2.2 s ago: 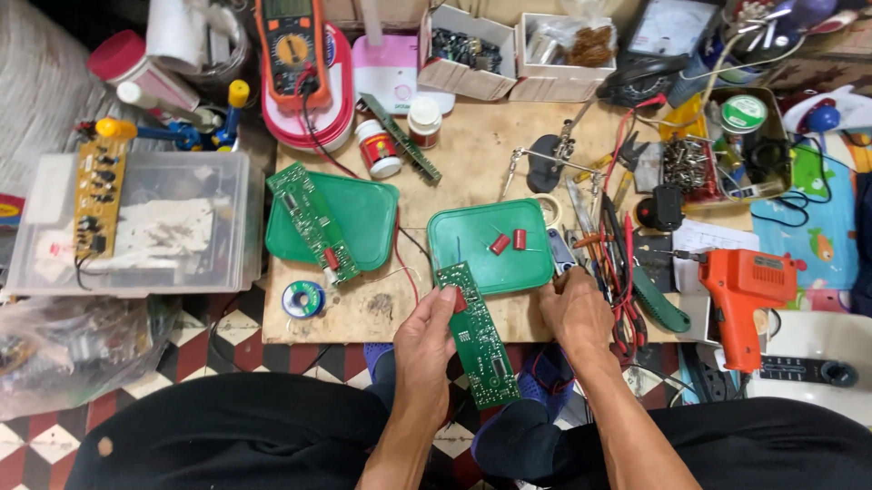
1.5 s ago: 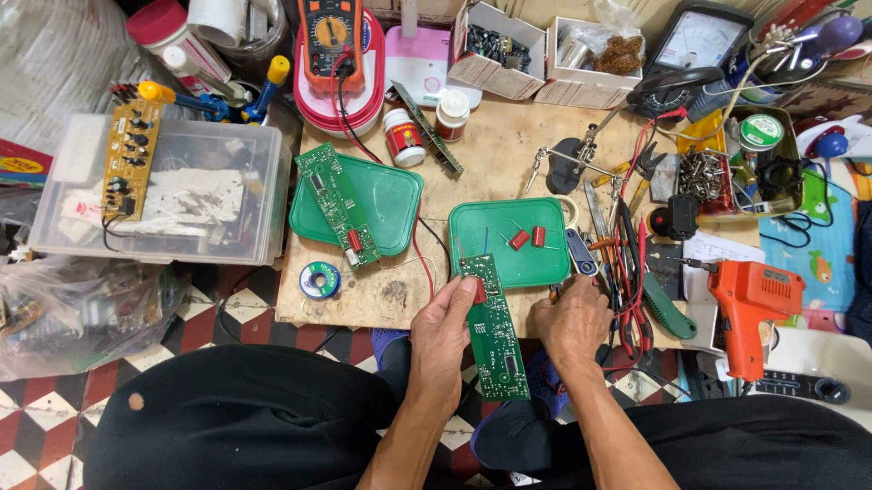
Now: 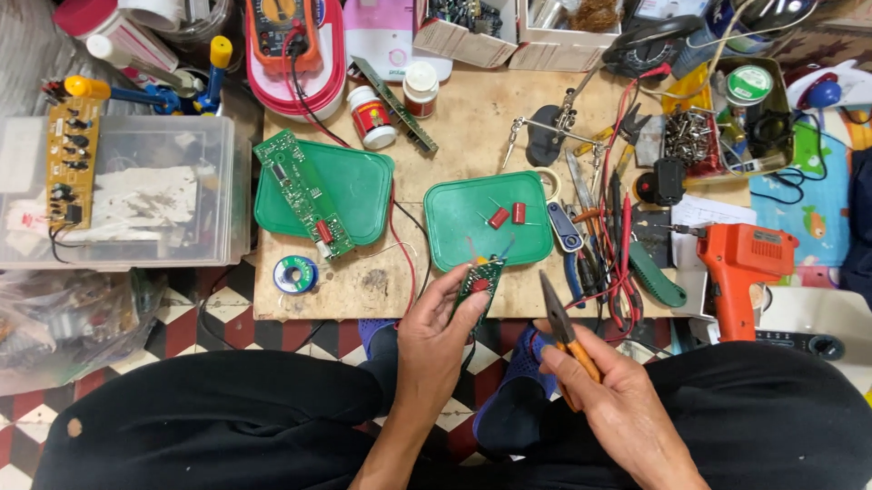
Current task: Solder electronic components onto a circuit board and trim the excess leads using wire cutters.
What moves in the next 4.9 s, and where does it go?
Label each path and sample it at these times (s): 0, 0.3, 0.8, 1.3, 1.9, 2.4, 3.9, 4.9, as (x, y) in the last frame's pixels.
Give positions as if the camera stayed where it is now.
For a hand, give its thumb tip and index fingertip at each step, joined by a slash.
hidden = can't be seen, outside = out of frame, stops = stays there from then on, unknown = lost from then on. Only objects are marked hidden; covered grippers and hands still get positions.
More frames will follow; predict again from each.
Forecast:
green circuit board with red capacitor and short wires: (476, 291) (483, 285) (479, 309) (480, 314) (485, 329) (485, 327) (478, 328) (478, 325)
orange-handled needle-nose pliers: (567, 338) (561, 333) (541, 346) (541, 348) (536, 340) (535, 338) (533, 320) (510, 328)
left hand: (482, 300)/(472, 265) (486, 304)/(480, 271) (481, 305)/(468, 266) (480, 301)/(464, 268) (472, 296)/(467, 275) (474, 299)/(459, 278) (475, 302)/(460, 282) (463, 296)/(442, 277)
right hand: (547, 349)/(533, 342) (544, 344)/(527, 324) (528, 355)/(520, 374) (529, 359)/(517, 366) (525, 355)/(528, 377) (526, 352)/(536, 369) (544, 330)/(540, 307) (516, 345)/(523, 333)

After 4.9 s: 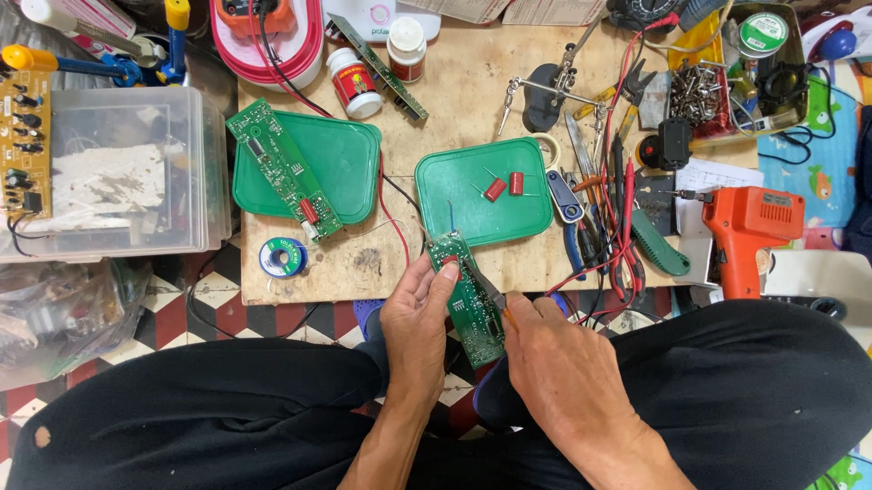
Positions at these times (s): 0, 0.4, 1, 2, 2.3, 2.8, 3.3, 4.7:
orange-handled needle-nose pliers: (501, 302) (505, 298) (500, 290) (529, 322) (544, 316) (534, 296) (531, 290) (534, 298)
left hand: (451, 271)/(430, 251) (455, 270)/(433, 252) (461, 274)/(438, 255) (454, 274)/(442, 253) (453, 270)/(451, 247) (455, 269)/(446, 243) (458, 270)/(451, 240) (457, 269)/(451, 238)
right hand: (508, 319)/(515, 307) (526, 309)/(522, 301) (540, 305)/(525, 280) (524, 337)/(507, 355) (539, 339)/(527, 311) (561, 310)/(535, 281) (565, 308)/(534, 274) (533, 318)/(529, 308)

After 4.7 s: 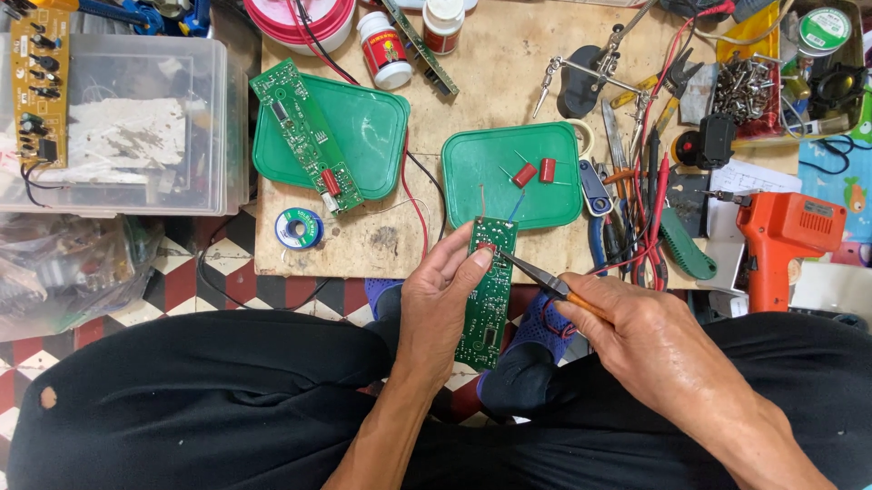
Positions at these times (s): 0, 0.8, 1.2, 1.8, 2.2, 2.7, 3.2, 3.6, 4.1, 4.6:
orange-handled needle-nose pliers: (563, 291) (562, 289) (582, 282) (570, 245) (563, 240) (599, 217) (627, 177) stops
left hand: (485, 255)/(479, 223) (483, 248)/(478, 217) (485, 243)/(480, 211) (490, 247)/(483, 212) (492, 253)/(480, 217) (484, 248)/(467, 214) (492, 249)/(483, 217) (486, 250)/(469, 217) (500, 247)/(476, 210) (503, 233)/(478, 196)
right hand: (559, 311)/(554, 301) (563, 312)/(554, 281) (583, 309)/(567, 273) (556, 260)/(543, 264) (546, 257)/(536, 257) (603, 233)/(590, 222) (632, 192)/(628, 188) (714, 211)/(748, 188) (797, 180)/(781, 174) (691, 197)/(690, 169)

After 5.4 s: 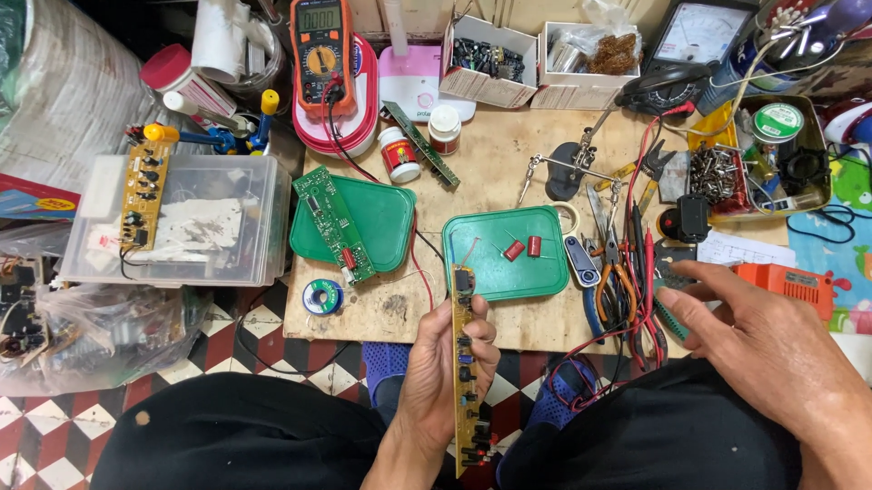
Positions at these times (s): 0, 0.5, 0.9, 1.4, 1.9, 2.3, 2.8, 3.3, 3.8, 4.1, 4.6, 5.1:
green circuit board with red capacitor and short wires: (467, 367) (482, 363) (473, 349) stops
left hand: (450, 302)/(471, 292) (467, 302)/(474, 276) (469, 304)/(454, 274) (470, 306)/(453, 278) stops
right hand: (668, 299)/(672, 271) (674, 295)/(676, 274) (676, 287)/(685, 269) (687, 287)/(690, 264) (689, 291)/(691, 264) (693, 290)/(690, 265) (691, 287)/(691, 264) stops

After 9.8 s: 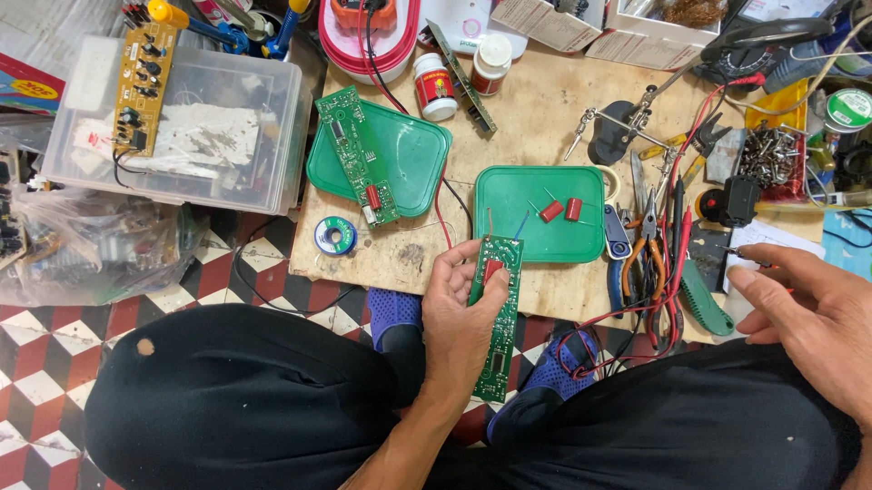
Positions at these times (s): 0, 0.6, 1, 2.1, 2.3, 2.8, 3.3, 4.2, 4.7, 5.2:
right hand: (739, 273)/(736, 250) (738, 277)/(737, 253) (653, 279)/(648, 261) (543, 262)/(539, 269) (531, 269)/(531, 269) (531, 271)/(527, 267) (531, 271)/(527, 265) (531, 271)/(526, 270) (527, 273)/(522, 270) (523, 273)/(519, 271)

